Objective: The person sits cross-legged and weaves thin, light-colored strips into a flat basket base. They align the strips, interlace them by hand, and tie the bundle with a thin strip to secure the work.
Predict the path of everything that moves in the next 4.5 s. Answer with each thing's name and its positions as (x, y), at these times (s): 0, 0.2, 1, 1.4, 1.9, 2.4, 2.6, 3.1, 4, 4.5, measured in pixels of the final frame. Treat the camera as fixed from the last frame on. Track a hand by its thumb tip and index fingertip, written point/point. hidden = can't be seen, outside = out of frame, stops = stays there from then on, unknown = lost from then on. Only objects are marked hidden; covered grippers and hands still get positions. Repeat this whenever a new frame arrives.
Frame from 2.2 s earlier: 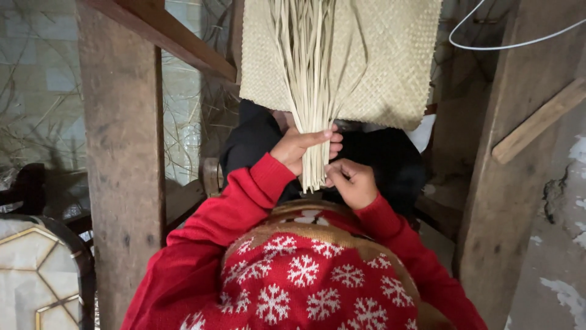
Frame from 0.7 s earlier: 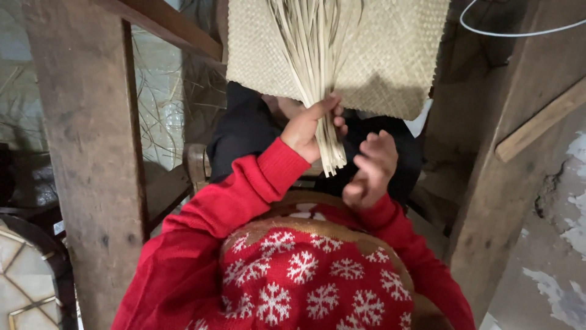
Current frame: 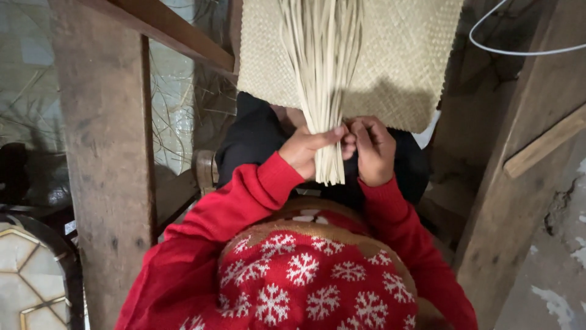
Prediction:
bundle of pale weaving strips: (322, 82) (321, 81) (328, 83) (332, 89) (342, 88) (342, 87) (340, 87) (354, 81) (344, 75) (354, 65)
left hand: (344, 130)/(344, 132) (341, 123)/(336, 119) (354, 116)/(347, 100) (349, 108)/(348, 99) (330, 120)/(334, 119) (324, 135)/(330, 129) (324, 137)/(320, 132) (290, 94)/(311, 96) (359, 136)/(355, 117) (377, 92)/(373, 78)
right hand: (362, 123)/(354, 129) (361, 130)/(355, 141) (312, 159)/(311, 154) (321, 160)/(322, 155) (325, 157)/(323, 154) (320, 155)/(320, 150) (318, 155)/(319, 148) (330, 141)/(330, 136) (320, 155)/(323, 149) (317, 163)/(318, 162)

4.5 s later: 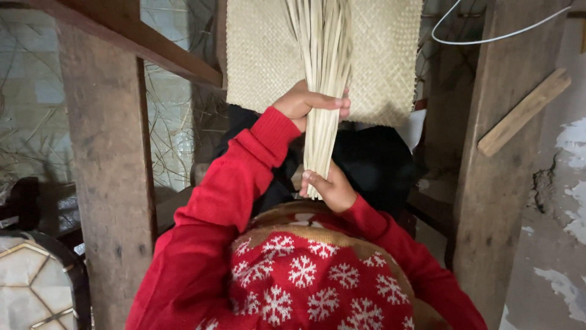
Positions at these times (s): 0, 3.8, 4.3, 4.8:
bundle of pale weaving strips: (326, 82) hidden (234, 106) (305, 106)
few thin pale tying strips: hidden (546, 229) outside (365, 68)
right hand: (305, 173)/(306, 172) (533, 232)/(524, 242) outside/(574, 163) (379, 12)/(378, 21)

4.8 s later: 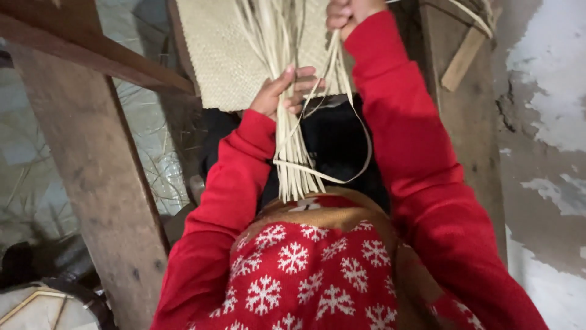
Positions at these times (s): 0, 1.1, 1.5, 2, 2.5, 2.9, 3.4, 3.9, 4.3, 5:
bundle of pale weaving strips: (286, 92) (299, 75) (291, 70) (294, 73) (291, 65) (284, 66) (290, 72) (295, 75) stops
few thin pale tying strips: (336, 44) (303, 71) (296, 69) (289, 87) (288, 89) (299, 55) (315, 8) (309, 49) (314, 50) (308, 53)
left hand: (291, 68)/(314, 73) (310, 54)/(314, 51) (298, 45)/(303, 41) (297, 42)/(303, 42) (295, 39)/(300, 36) (298, 47)/(303, 51) (309, 58)/(305, 62) (318, 71)/(309, 76) (315, 71)/(310, 71) (318, 68)/(318, 73)
right hand: outside (316, 109)/(323, 95) (335, 135)/(340, 135) (303, 167)/(296, 152) (304, 160)/(308, 169) (334, 59)/(325, 74) (330, 34)/(329, 36) (314, 82)/(312, 79) (323, 83)/(326, 75) (314, 77)/(319, 78)

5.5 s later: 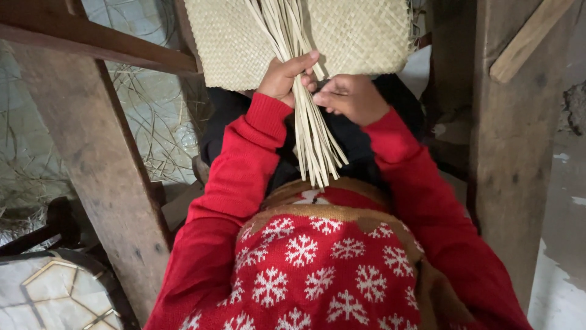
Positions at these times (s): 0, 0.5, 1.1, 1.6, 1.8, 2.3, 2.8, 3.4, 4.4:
right hand: (318, 97)/(323, 102) (365, 84)/(359, 80) (346, 76)/(339, 81) (321, 73)/(320, 86) (325, 100)/(324, 98) (325, 100)/(321, 99) (328, 91)/(331, 98) (336, 77)/(335, 84) (312, 96)/(320, 104)

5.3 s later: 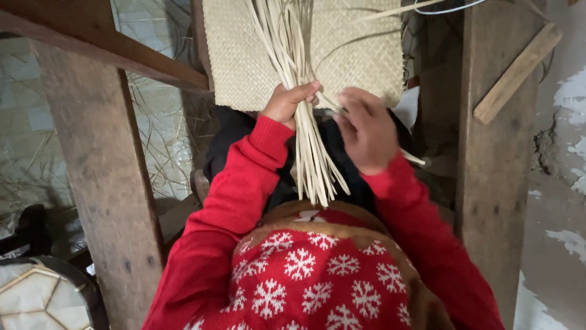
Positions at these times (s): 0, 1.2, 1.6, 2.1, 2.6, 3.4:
few thin pale tying strips: (330, 103) hidden outside (316, 86) (281, 68) (263, 74)
left hand: (319, 82)/(310, 92) (314, 75)/(313, 82) (320, 84)/(313, 83) (315, 88)/(302, 77) (311, 77)/(305, 93) (304, 88)/(303, 94)
right hand: (336, 117)/(338, 99) (452, 19)/(448, 28) (311, 84)/(310, 84) (322, 80)/(328, 94) (299, 44)/(291, 49) (291, 88)/(287, 73)

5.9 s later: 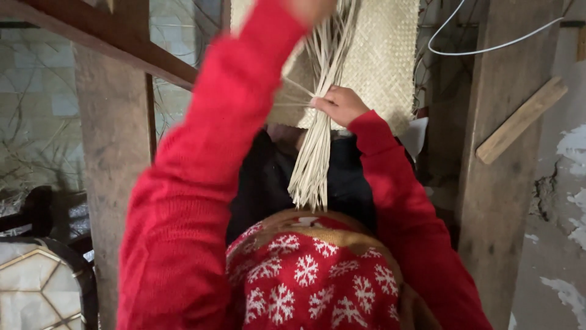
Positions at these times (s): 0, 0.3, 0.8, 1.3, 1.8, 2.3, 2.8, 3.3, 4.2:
bundle of pale weaving strips: (322, 99) (324, 96) (324, 94) (324, 94) (323, 93) (327, 92) (327, 90) (328, 89) (331, 85)
few thin pale tying strips: (298, 94) (270, 93) (261, 112) (326, 96) (323, 92) (265, 113) (329, 88) (331, 87) (341, 97)
right hand: (312, 102)/(328, 112) (317, 96)/(328, 109) (321, 92)/(326, 84) (325, 101)/(330, 82) (322, 98)/(321, 98) (332, 95)/(335, 87) (334, 89)/(334, 86) (330, 88)/(338, 95) (357, 118)/(358, 70)

